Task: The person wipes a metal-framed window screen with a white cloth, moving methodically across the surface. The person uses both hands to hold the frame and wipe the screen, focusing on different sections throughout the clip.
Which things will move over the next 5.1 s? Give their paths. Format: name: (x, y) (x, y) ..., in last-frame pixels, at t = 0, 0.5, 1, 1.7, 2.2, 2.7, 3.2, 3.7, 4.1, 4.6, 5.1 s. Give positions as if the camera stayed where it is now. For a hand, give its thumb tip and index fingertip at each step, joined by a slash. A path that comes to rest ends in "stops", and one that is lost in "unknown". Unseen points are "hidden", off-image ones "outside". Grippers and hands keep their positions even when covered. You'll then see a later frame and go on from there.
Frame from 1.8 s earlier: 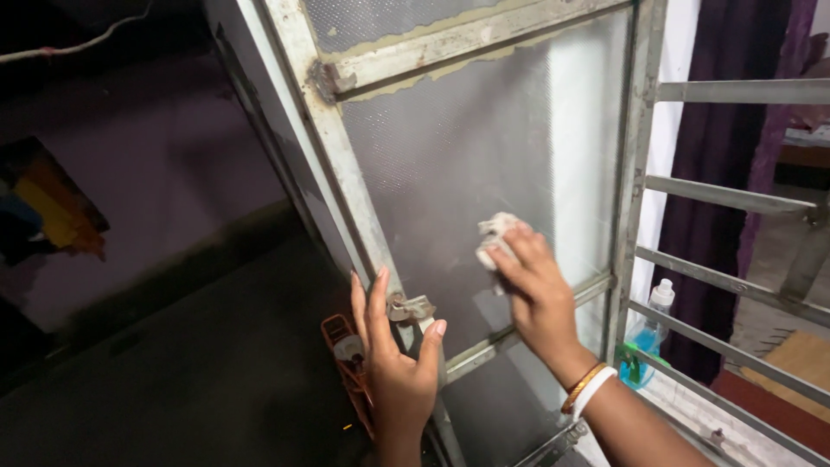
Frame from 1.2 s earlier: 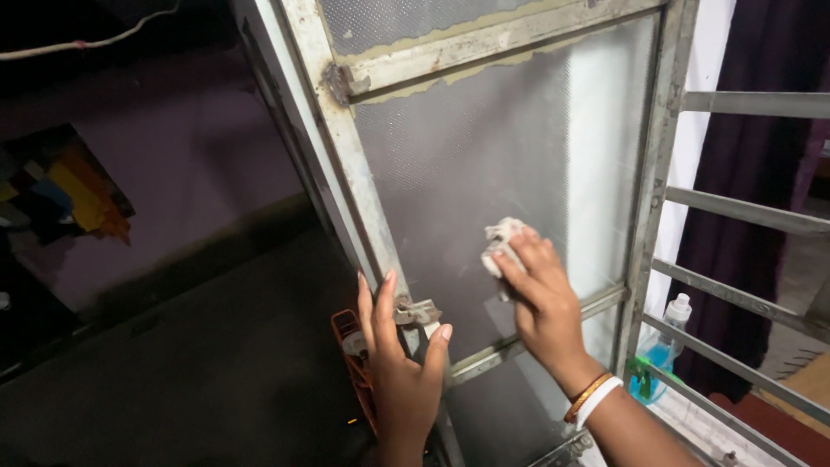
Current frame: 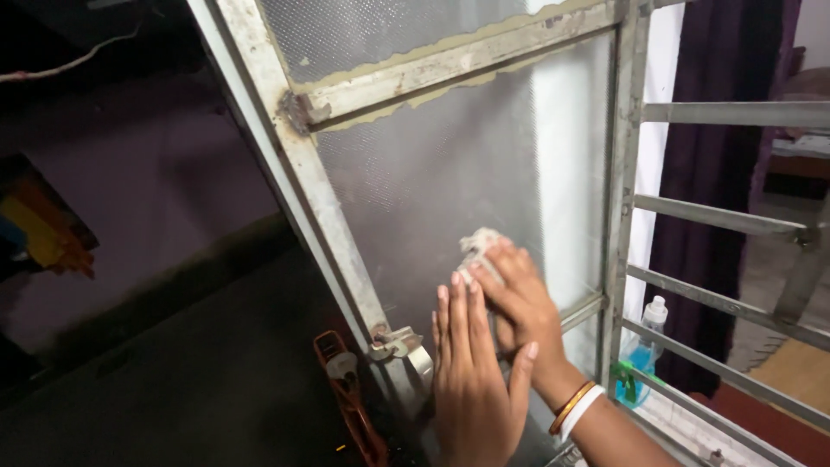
white cloth: (480, 253) (495, 238) (530, 222) (523, 230) (560, 210) (590, 196) (587, 213) (592, 208) (591, 242) (591, 227) (594, 209)
metal-framed window panel: (473, 231) (472, 218) (471, 219) (467, 216) (464, 215) (464, 216) (458, 218) (457, 227) stops
left hand: (533, 343)/(468, 285) (549, 325)/(474, 272) (538, 321)/(476, 272) (527, 321)/(477, 276) (527, 316)/(475, 277) (527, 318)/(475, 278) (522, 319)/(470, 280) stops
right hand: (496, 289)/(474, 265) (503, 273)/(489, 248) (538, 260)/(522, 227) (538, 270)/(516, 237) (568, 249)/(555, 207) (592, 230)/(584, 193) (576, 252)/(584, 209) (581, 247)/(590, 204) (587, 280)/(588, 237) (585, 268)/(588, 223) (590, 251)/(588, 207)

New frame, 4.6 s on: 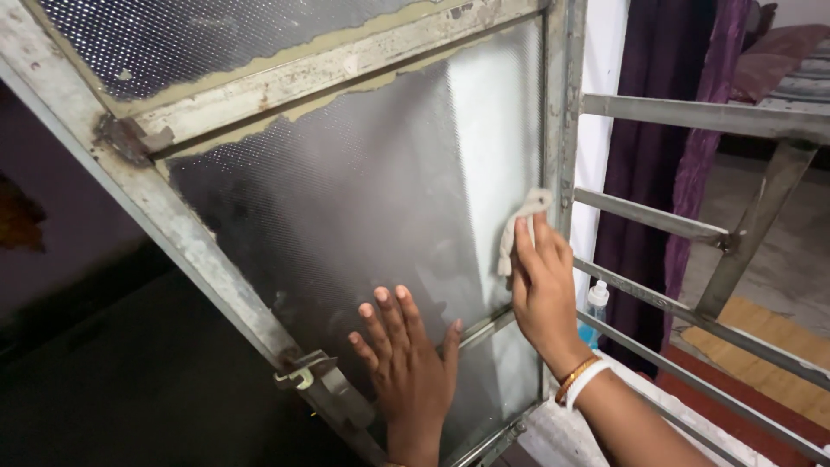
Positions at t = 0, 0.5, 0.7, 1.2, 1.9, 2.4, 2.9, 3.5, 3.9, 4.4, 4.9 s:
white cloth: (523, 221) (524, 202) (522, 229) (524, 216) (464, 251) (456, 243) (508, 216) (503, 215) (416, 269) (402, 289) (431, 260)
metal-framed window panel: (383, 223) (384, 223) (383, 225) (383, 226) (383, 222) (387, 218) (387, 211) (395, 194) (379, 190) (395, 183) (401, 168)
left hand: (456, 327)/(397, 292) (454, 326)/(397, 290) (453, 326)/(396, 292) (452, 327)/(396, 292) (448, 327)/(396, 291) (454, 325)/(401, 287) (454, 325)/(399, 283) (398, 390)/(361, 373) (377, 377)/(255, 372) (382, 383)/(282, 355) (373, 379)/(314, 357)
right hand: (519, 263)/(517, 217) (522, 246)/(516, 201) (520, 272)/(515, 230) (524, 263)/(516, 217) (490, 294)/(463, 257) (481, 290)/(452, 254) (515, 257)/(501, 215) (508, 255)/(493, 225) (438, 312)/(410, 281) (425, 346)/(394, 303) (439, 316)/(419, 272)

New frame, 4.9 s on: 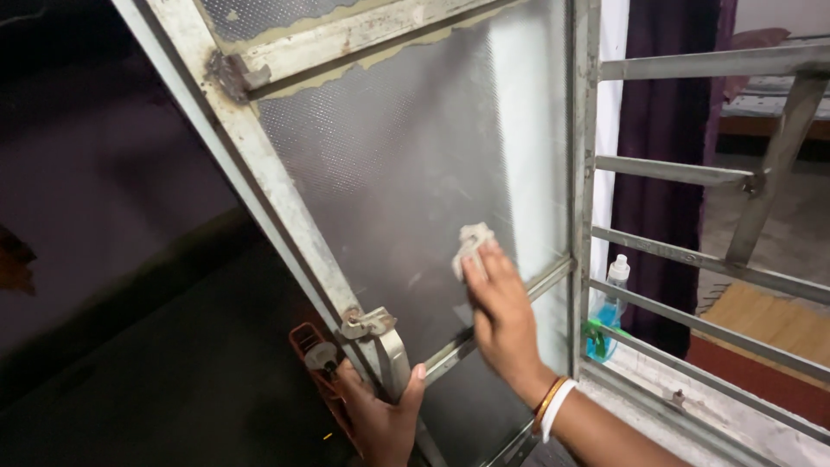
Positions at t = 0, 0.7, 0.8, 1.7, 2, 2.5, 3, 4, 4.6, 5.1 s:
white cloth: (473, 249) (430, 290) (410, 313) (441, 290) (413, 322) (488, 282) (492, 277) (344, 261) (308, 274) (335, 218)
metal-framed window panel: (431, 171) (429, 174) (428, 174) (425, 178) (424, 178) (425, 198) (424, 193) (394, 135) (376, 201) (382, 206)
left hand: (422, 369)/(362, 354) (415, 371)/(361, 349) (414, 370)/(360, 349) (412, 374)/(351, 355) (413, 378)/(348, 356) (411, 394)/(351, 366) (406, 389)/(345, 366) (348, 324)/(321, 315) (302, 317)/(293, 308) (293, 293)/(281, 275)
right hand: (484, 300)/(466, 259) (451, 339)/(425, 303) (426, 360)/(403, 328) (464, 335)/(437, 301) (438, 365)/(405, 339) (496, 323)/(479, 287) (503, 313)/(485, 286) (392, 306)/(343, 285) (342, 311)/(304, 296) (376, 245)/(332, 233)

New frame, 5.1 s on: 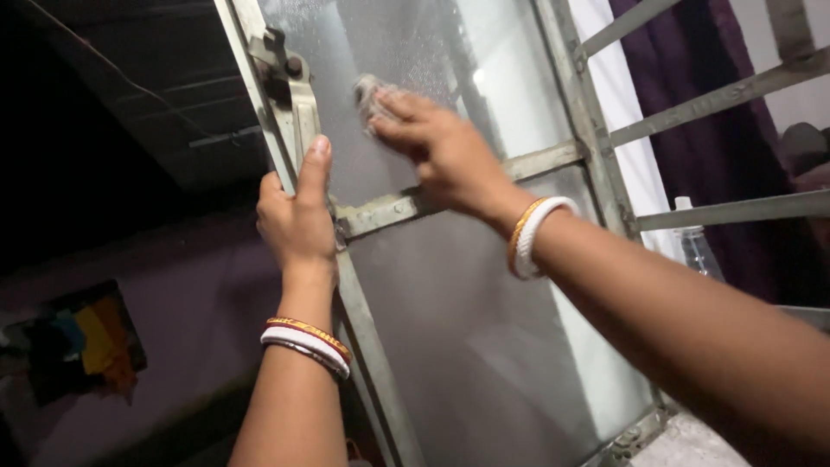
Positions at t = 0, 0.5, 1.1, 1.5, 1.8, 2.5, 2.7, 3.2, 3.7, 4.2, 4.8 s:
white cloth: (373, 102) (411, 96) (429, 54) (375, 61) (382, 39) (389, 79) (416, 70) (440, 60) (426, 67) (387, 71) (404, 61)
metal-framed window panel: (415, 62) (408, 52) (413, 27) (408, 10) (415, 1) outside outside (422, 3) (416, 1) (409, 6) (404, 1)
left hand: (320, 141)/(318, 158) (320, 134)/(308, 150) (324, 111)/(307, 144) (325, 94)/(297, 135) (328, 90)/(300, 129) (238, 137)/(260, 160) (244, 140)/(264, 165) (255, 144)/(270, 158) (259, 141)/(267, 170) (269, 153)/(268, 171) (262, 154)/(263, 177)
right hand: (416, 149)/(370, 119) (436, 137)/(400, 104) (456, 98)/(419, 56) (415, 110)/(372, 72) (411, 93)/(382, 56) (428, 136)/(382, 92) (446, 126)/(409, 81) (466, 123)/(433, 69) (462, 142)/(420, 85) (434, 144)/(387, 86) (434, 124)/(398, 77)

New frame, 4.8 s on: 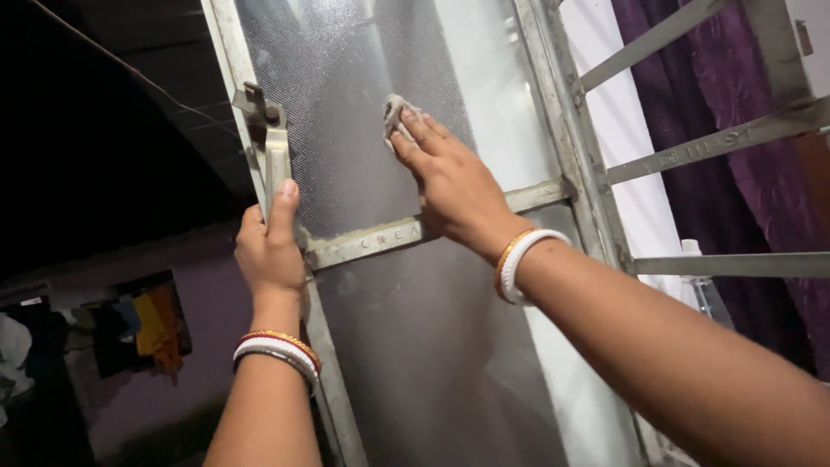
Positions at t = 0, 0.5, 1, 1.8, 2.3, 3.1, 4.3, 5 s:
white cloth: (401, 122) (423, 112) (492, 109) (445, 135) (413, 153) (494, 128) (538, 155) (517, 154)
metal-framed window panel: (401, 82) (398, 84) (398, 83) (397, 96) (399, 87) (404, 68) (399, 65) (405, 69)
left hand: (288, 185)/(293, 209) (287, 186)/(294, 212) (284, 188)/(292, 212) (299, 198)/(266, 219) (459, 176)/(420, 144) (486, 151)/(509, 117) (512, 177)/(540, 150) (488, 178)/(522, 147)
right hand: (426, 169)/(397, 134) (435, 178)/(419, 130) (507, 160)/(483, 115) (454, 193)/(432, 147) (507, 173)/(507, 129) (557, 173)/(572, 149) (581, 183)/(573, 151) (584, 183)/(577, 152)

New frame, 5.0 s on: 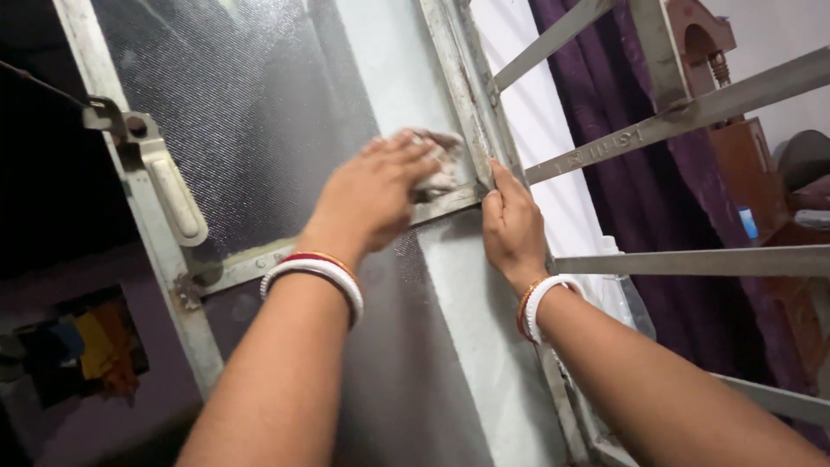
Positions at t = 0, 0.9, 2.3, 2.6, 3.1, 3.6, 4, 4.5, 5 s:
white cloth: (428, 162) (344, 109) (289, 116) (305, 173) (288, 140) (280, 143) (268, 206) (238, 201) (265, 162)
metal-framed window panel: (293, 75) (294, 82) (294, 91) (298, 95) (296, 101) (296, 115) (290, 119) (289, 110) (294, 110)
left hand: (400, 190)/(433, 154) (331, 142)/(356, 100) (282, 157)/(298, 108) (296, 207)/(315, 160) (289, 180)/(292, 129) (299, 181)/(282, 128) (315, 279)/(271, 219) (199, 259)/(129, 228) (200, 253)/(138, 215)
right hand: (498, 189)/(491, 156) (496, 191)/(491, 158) (494, 197)/(490, 164) (495, 199)/(491, 167) (497, 199)/(493, 167) (348, 198)/(329, 153) (287, 227)/(259, 185) (243, 255)/(217, 207) (264, 206)/(245, 160)

